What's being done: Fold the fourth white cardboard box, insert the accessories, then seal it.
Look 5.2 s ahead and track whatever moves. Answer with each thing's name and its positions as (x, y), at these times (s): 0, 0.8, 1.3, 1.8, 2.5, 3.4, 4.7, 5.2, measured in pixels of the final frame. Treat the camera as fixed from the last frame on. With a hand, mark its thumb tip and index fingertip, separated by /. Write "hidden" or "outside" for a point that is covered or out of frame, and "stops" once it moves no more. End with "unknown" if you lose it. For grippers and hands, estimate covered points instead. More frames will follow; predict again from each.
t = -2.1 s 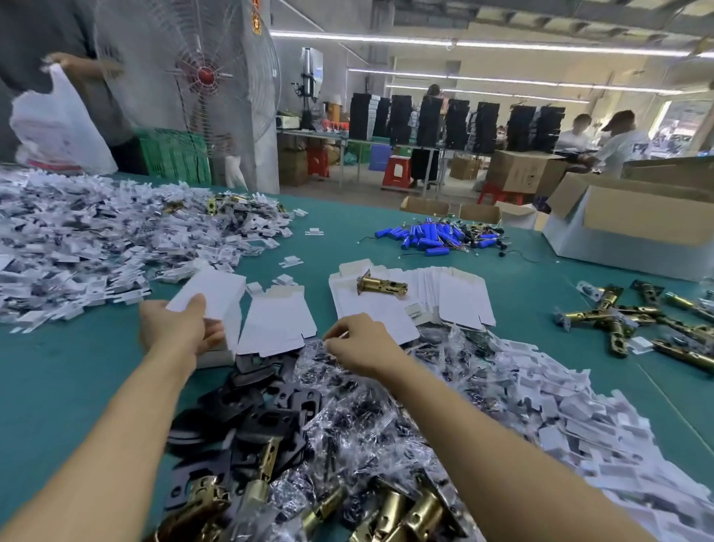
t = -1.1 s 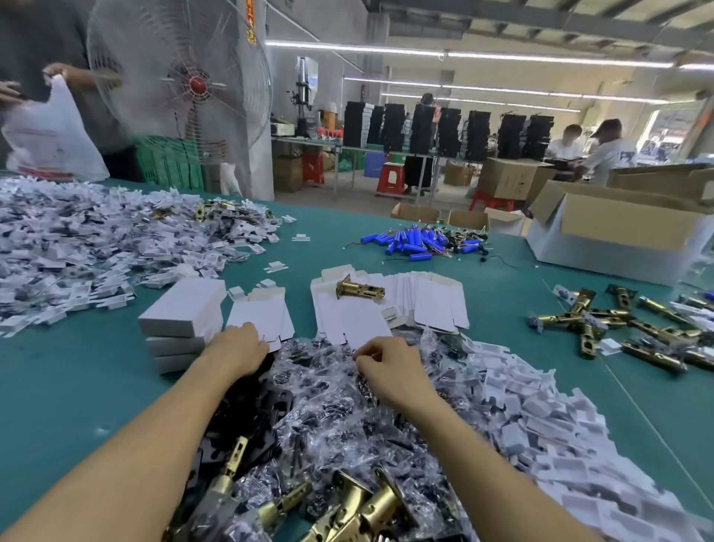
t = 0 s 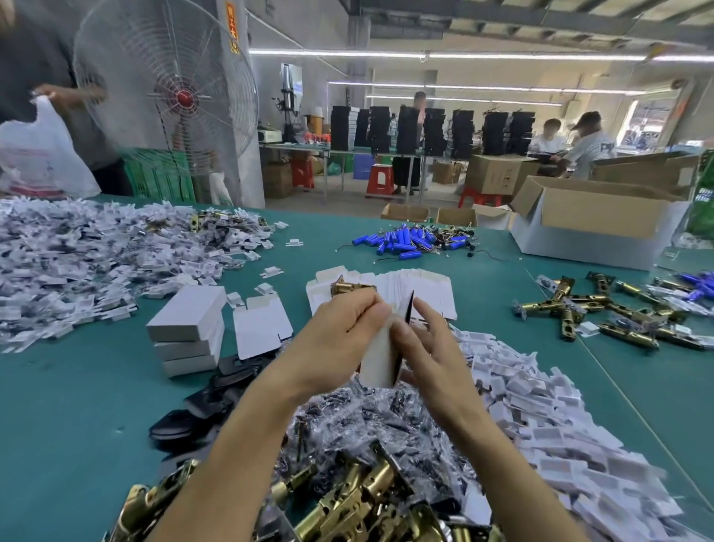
white folding cardboard box: (387, 341) (372, 328) (374, 332) (357, 331) (372, 333) (367, 346) (347, 354) (333, 352)
left hand: (387, 301)/(378, 331) (395, 314)/(371, 303) (415, 346)/(364, 280) (389, 364)/(351, 288) (386, 363)/(373, 283) (383, 376)/(379, 295) (401, 363)/(367, 273) (395, 342)/(355, 279)
right hand: (398, 326)/(410, 294) (395, 360)/(406, 299) (387, 350)/(381, 292) (415, 369)/(389, 310) (382, 336)/(395, 299) (416, 312)/(420, 300) (378, 347)/(374, 307) (357, 353)/(358, 320)

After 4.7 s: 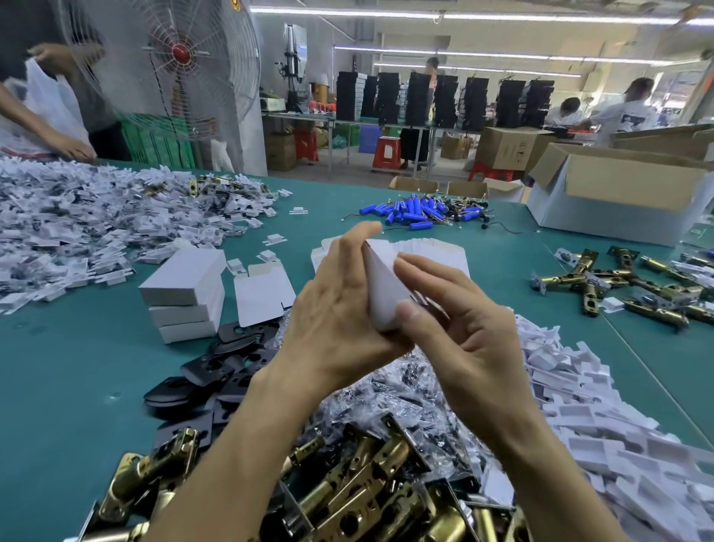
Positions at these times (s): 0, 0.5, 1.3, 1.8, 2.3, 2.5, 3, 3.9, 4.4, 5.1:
white folding cardboard box: (385, 288) (376, 278) (363, 333) (366, 327) (373, 324) (371, 329) (385, 234) (315, 235) (329, 235) (387, 329)
brass door latch: (368, 478) (368, 478) (368, 478) (368, 478) (368, 478) (368, 478) (368, 478) (368, 478) (355, 467) (543, 252)
left hand: (421, 329)/(384, 227) (413, 306)/(370, 235) (412, 277)/(404, 233) (420, 275)/(398, 235) (416, 279)/(406, 251) (414, 278)/(402, 268) (349, 212)/(391, 271) (371, 259)/(297, 214) (377, 273)/(314, 215) (407, 384)/(413, 291)
right hand: (397, 309)/(394, 263) (372, 316)/(375, 278) (428, 293)/(425, 272) (416, 302)/(419, 263) (421, 300)/(421, 264) (406, 303)/(409, 259) (397, 298)/(446, 278) (382, 406)/(381, 408) (347, 466)/(329, 429) (544, 249)/(560, 219)

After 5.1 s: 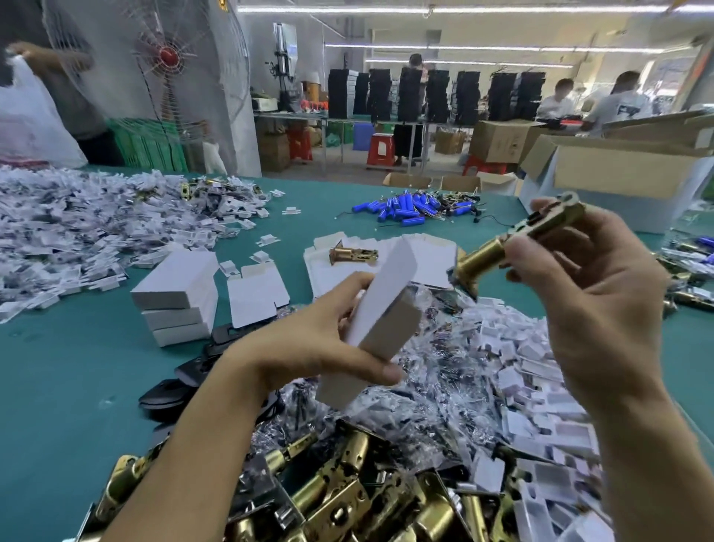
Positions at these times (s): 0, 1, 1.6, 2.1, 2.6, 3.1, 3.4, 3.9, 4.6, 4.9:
white folding cardboard box: (374, 324) (390, 328) (342, 261) (369, 267) (373, 275) (387, 300) (378, 301) (375, 311) (291, 254) (281, 245)
brass door latch: (515, 242) hidden hidden (375, 277) (393, 294) hidden hidden hidden hidden hidden
small white plastic insert: hidden hidden hidden (535, 332) (519, 283) (411, 231) (392, 239) (392, 251) hidden hidden
left hand: (393, 377)/(399, 286) (420, 369)/(420, 270) (395, 308)/(388, 230) (408, 329)/(374, 257) (405, 340)/(383, 253) (417, 351)/(415, 263) (409, 344)/(409, 271) (406, 346)/(402, 286) (328, 244)/(304, 232) (309, 223)/(304, 214)
right hand: (517, 240)/(533, 211) (413, 275)/(407, 297) (555, 331)/(552, 337) (526, 327)/(525, 338) (511, 282)/(519, 292) (424, 225)/(401, 199) (392, 238)/(406, 197) (390, 258)/(398, 237) (408, 322)/(408, 315) (375, 345)/(373, 336)

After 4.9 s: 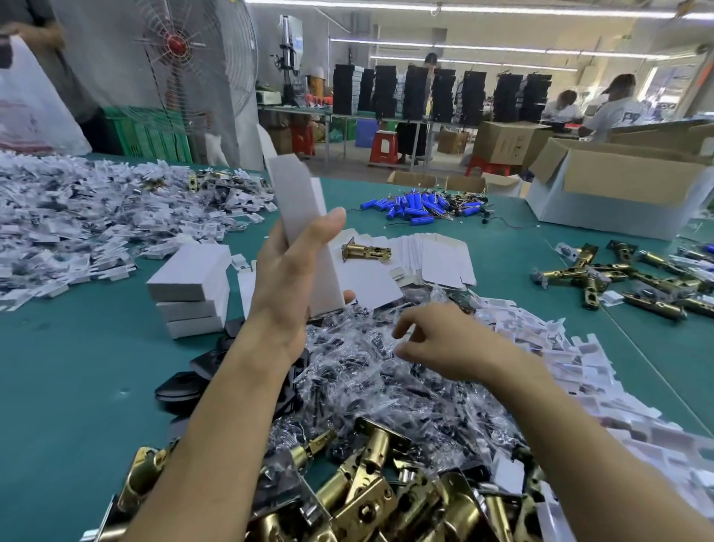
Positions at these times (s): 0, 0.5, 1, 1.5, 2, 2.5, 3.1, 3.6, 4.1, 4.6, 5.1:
white folding cardboard box: (310, 240) (297, 222) (312, 223) (324, 210) (333, 225) (349, 241) (360, 249) (379, 263) (378, 264) (395, 273) (382, 265)
black metal strike plate: hidden hidden hidden (405, 360) (433, 381) (433, 384) (446, 381) (488, 254) (468, 244) (405, 210) (366, 213)
black metal strike plate: hidden hidden hidden (392, 365) (429, 390) (441, 396) stops
left hand: (342, 219)/(332, 210) (317, 208)/(300, 199) (317, 207)/(319, 214) (335, 216)/(332, 198) (356, 227)/(362, 218) (381, 243)/(363, 235) (380, 257)/(365, 244) (391, 277)/(388, 265) (394, 277)/(386, 266) (399, 296)/(400, 282) (398, 287)/(394, 264)
right hand: (393, 344)/(390, 335) (268, 359)/(273, 348) (263, 375)/(259, 361) (392, 354)/(385, 325) (447, 360)/(428, 355) (406, 397)/(404, 375) (452, 370)/(428, 352) (495, 218)/(494, 175) (469, 267)/(460, 239) (406, 193)/(398, 182) (372, 205)/(357, 205)

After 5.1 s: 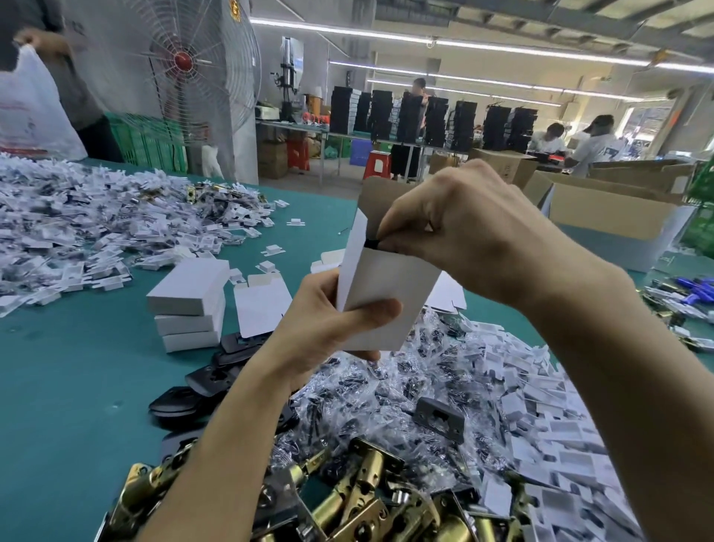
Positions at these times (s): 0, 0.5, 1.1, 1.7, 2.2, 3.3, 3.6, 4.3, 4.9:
white folding cardboard box: (385, 291) (369, 273) (346, 250) (344, 258) (378, 288) (394, 301) (394, 300) (418, 310) (413, 366)
clear bag of screws: hidden hidden hidden (361, 391) (447, 209) hidden hidden hidden hidden
left hand: (400, 313)/(395, 290) (385, 281)/(380, 270) (359, 244)/(346, 234) (368, 256)/(364, 254) (389, 297)/(384, 283) (401, 313)/(405, 291) (405, 311)/(409, 291) (414, 311)/(427, 293) (410, 353)/(410, 308)
right hand: (379, 236)/(365, 236) (420, 193)/(414, 198) (327, 413)/(345, 378) (364, 377)/(355, 382) (461, 204)/(463, 162) (407, 254)/(408, 289) (408, 293)/(388, 276) (459, 315)/(485, 251) (439, 352)/(432, 332)

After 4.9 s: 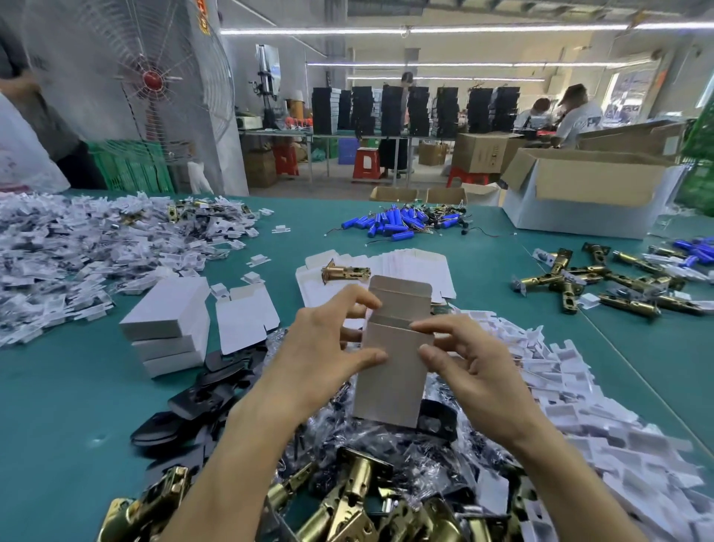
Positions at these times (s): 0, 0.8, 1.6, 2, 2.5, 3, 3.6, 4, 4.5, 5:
white folding cardboard box: (393, 367) (396, 382) (392, 384) (395, 381) (391, 381) (388, 381) (410, 302) (378, 315) (318, 257) (163, 289)
left hand: (389, 353)/(382, 307) (388, 368)/(385, 342) (389, 344)/(389, 321) (384, 338)/(397, 319) (387, 361)/(394, 316) (384, 357)/(391, 330) (387, 300)/(378, 267) (352, 285)/(341, 283) (295, 257)/(279, 265) (148, 285)/(112, 300)
right hand: (419, 349)/(409, 329) (449, 313)/(436, 282) (414, 345)/(405, 330) (425, 344)/(414, 331) (423, 344)/(411, 337) (409, 354)/(392, 336) (451, 310)/(450, 279) (409, 329)/(417, 309) (392, 336)/(409, 294) (377, 366)/(361, 345)

